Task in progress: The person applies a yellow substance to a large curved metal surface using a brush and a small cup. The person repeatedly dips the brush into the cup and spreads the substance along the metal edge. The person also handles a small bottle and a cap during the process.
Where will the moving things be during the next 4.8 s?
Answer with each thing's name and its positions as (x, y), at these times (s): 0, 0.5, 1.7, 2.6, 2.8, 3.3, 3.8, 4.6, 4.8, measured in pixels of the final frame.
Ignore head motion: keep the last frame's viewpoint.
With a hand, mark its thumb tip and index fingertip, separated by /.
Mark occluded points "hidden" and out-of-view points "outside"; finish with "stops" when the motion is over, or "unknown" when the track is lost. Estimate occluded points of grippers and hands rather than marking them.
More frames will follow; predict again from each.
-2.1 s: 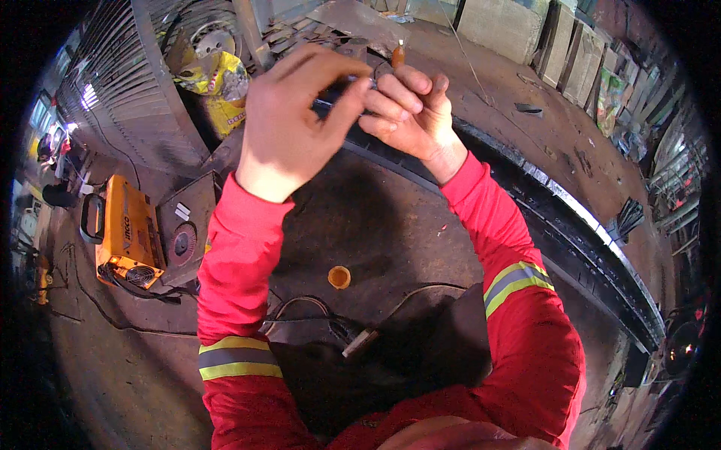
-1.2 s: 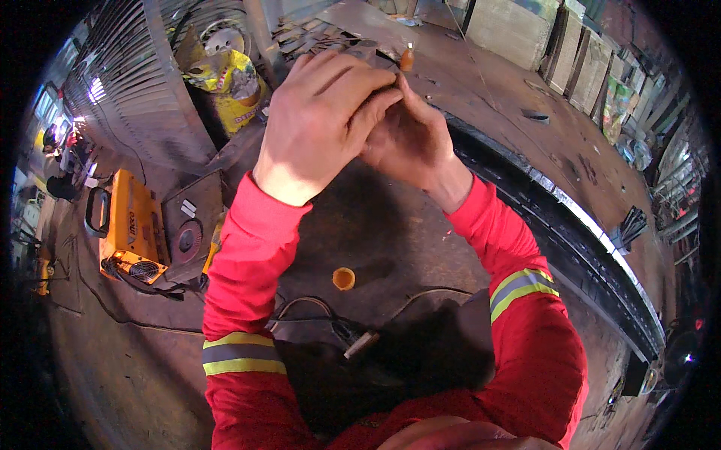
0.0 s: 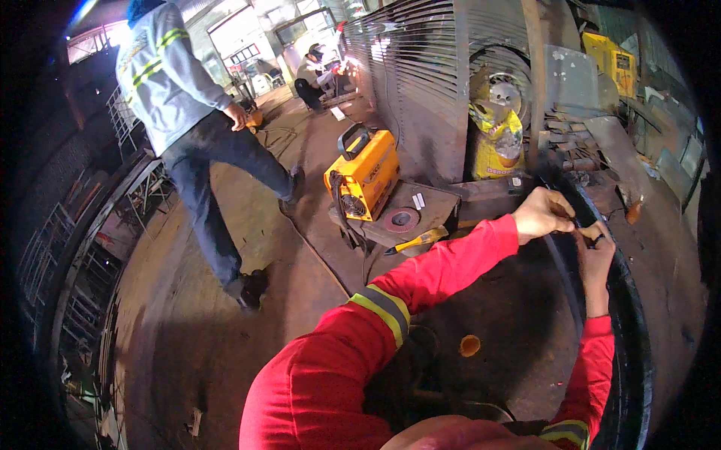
left hand: (573, 229)/(574, 218) (561, 249)/(568, 233) (554, 262)/(563, 246) (555, 266)/(564, 249) (558, 263)/(565, 249) (559, 265)/(564, 249) (559, 264)/(564, 248) (580, 220)/(583, 215) (596, 244)/(602, 238)
right hand: (576, 232)/(582, 233) (560, 247)/(569, 247) (555, 258)/(560, 253) (555, 259)/(562, 257) (556, 258)/(563, 256) (558, 259)/(564, 255) (559, 259)/(565, 255) (610, 239)/(598, 244) (612, 245)/(600, 244)

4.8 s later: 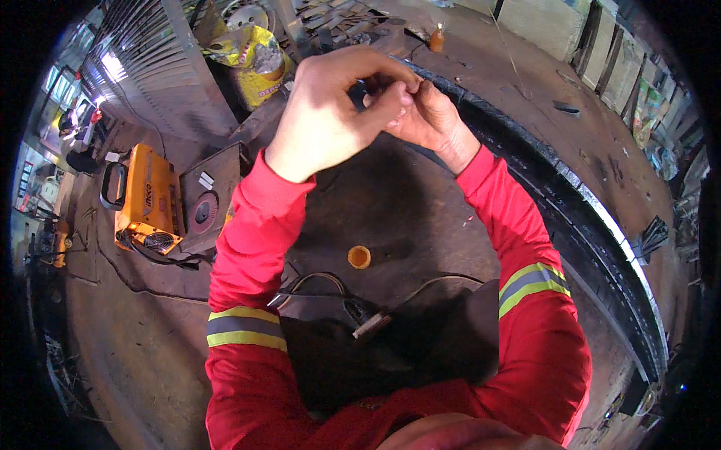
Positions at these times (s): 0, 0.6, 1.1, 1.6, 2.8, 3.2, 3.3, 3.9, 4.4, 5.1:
clear bottle of yellow liquid: hidden hidden hidden hidden (291, 189) (296, 184) (308, 174) (332, 149) (335, 150) (338, 166)
small white bottle cap: hidden hidden hidden hidden (303, 193) (315, 184) (332, 172) (370, 141) (373, 144) (377, 163)
left hand: (399, 89)/(403, 77) (414, 104)/(422, 87) (398, 103)/(400, 92) (371, 89)/(369, 78) (289, 177)/(286, 166) (290, 178)/(291, 167) (295, 179)/(298, 160) (326, 172)/(323, 138) (325, 172)/(325, 138) (326, 186)/(330, 151)
right hand: (425, 77)/(407, 86) (439, 91)/(411, 86) (417, 87)/(383, 83) (407, 89)/(383, 96) (367, 149)/(360, 137) (374, 153)/(370, 144) (376, 153)/(372, 144) (394, 150)/(387, 143) (386, 147)/(384, 145) (372, 162)/(379, 166)

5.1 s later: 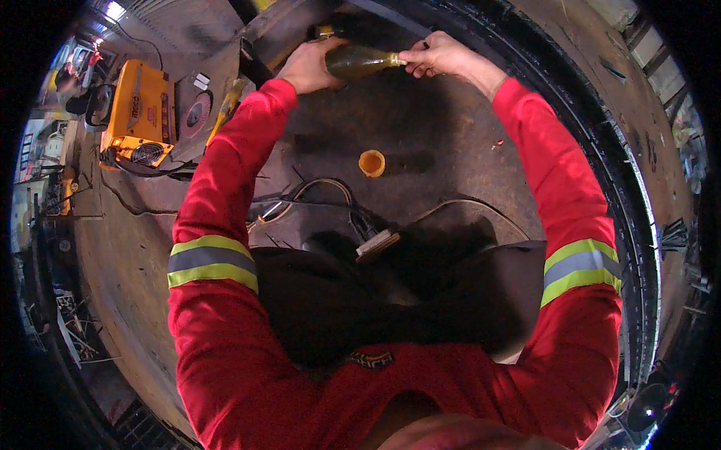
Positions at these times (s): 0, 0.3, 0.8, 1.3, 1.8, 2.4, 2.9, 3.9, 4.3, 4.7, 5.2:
clear bottle of yellow liquid: (355, 61) (343, 70) (339, 68) (328, 38) (324, 81) (358, 150) (356, 150) (357, 147) (354, 146) stops
left hand: (339, 79)/(346, 42) (327, 88)/(334, 50) (324, 91)/(326, 53) (329, 65)/(315, 34) (295, 101)/(306, 58) (336, 157)/(356, 130) (339, 158)/(362, 129) (339, 155)/(357, 127) (338, 153)/(351, 126) stops
right hand: (396, 55)/(404, 62) (389, 68)/(392, 67) (396, 62)/(396, 59) (399, 69)/(407, 69) (450, 110)/(453, 105) (437, 110)/(441, 101) (428, 116)/(429, 105) (420, 109)/(415, 98) (425, 115)/(422, 103) (426, 116)/(424, 105) (424, 116)/(425, 110)

